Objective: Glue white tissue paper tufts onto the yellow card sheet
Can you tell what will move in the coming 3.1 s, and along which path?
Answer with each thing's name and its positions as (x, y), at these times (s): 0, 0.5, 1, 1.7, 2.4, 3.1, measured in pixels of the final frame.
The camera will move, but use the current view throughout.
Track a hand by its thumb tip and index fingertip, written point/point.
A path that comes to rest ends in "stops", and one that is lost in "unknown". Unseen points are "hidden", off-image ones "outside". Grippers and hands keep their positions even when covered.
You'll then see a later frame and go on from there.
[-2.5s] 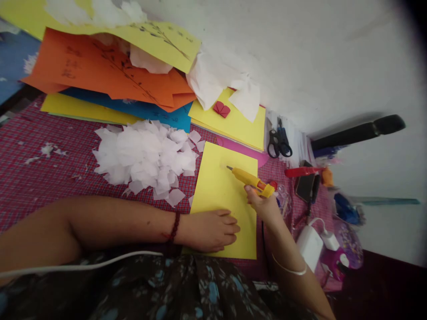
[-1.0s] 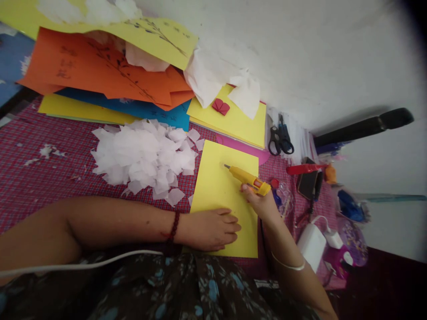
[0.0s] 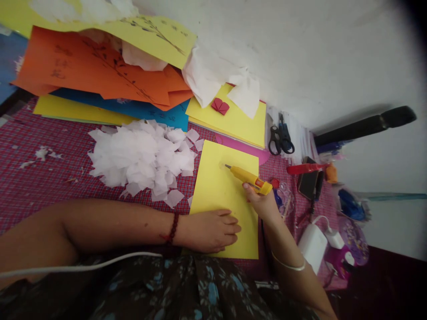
yellow hot glue gun: (251, 180) (251, 179) (243, 183) (247, 167) (269, 206) (249, 195)
left hand: (226, 250)/(232, 241) (227, 248)/(232, 241) (227, 248)/(231, 241) (226, 251)/(233, 242) (307, 222)/(290, 213) (312, 144)/(320, 145)
right hand: (242, 183)/(246, 188) (243, 183)/(247, 188) (235, 189)/(241, 192) (251, 174)/(264, 167) (252, 200)/(249, 201) (240, 201)/(239, 196)

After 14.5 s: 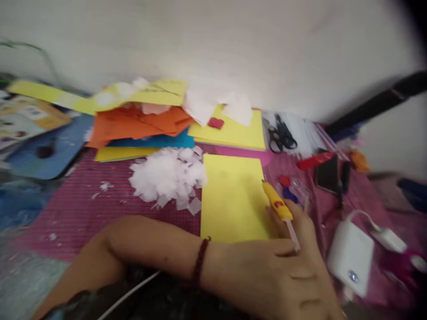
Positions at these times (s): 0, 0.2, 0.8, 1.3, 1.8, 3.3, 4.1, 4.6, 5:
yellow hot glue gun: hidden (277, 203) (268, 201) (271, 198) (276, 199) (276, 195) (280, 197) stops
long translucent glue stick: (298, 251) (323, 293) (325, 290) (344, 296) (368, 291) (367, 277) (377, 273) (370, 273) (377, 272)
left hand: (320, 319)/(317, 303) (289, 310)/(314, 304) (228, 242)/(238, 230) stops

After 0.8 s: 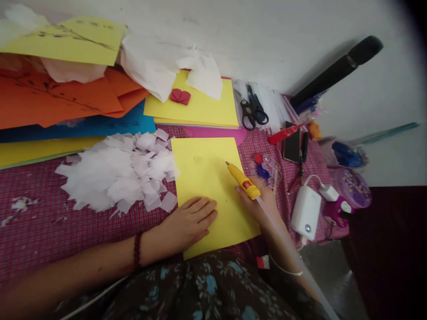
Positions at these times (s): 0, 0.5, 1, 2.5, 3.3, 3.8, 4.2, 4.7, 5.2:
yellow hot glue gun: (243, 180) (245, 178) (251, 178) (251, 174) (254, 175) stops
long translucent glue stick: (292, 251) (306, 253) (324, 245) (324, 236) (332, 231) (328, 233) (332, 231) (339, 233) (345, 230)
right hand: (239, 188)/(241, 187) (239, 184)/(245, 187) (242, 184)/(249, 189) (242, 183)/(246, 183) (244, 182)/(250, 183) stops

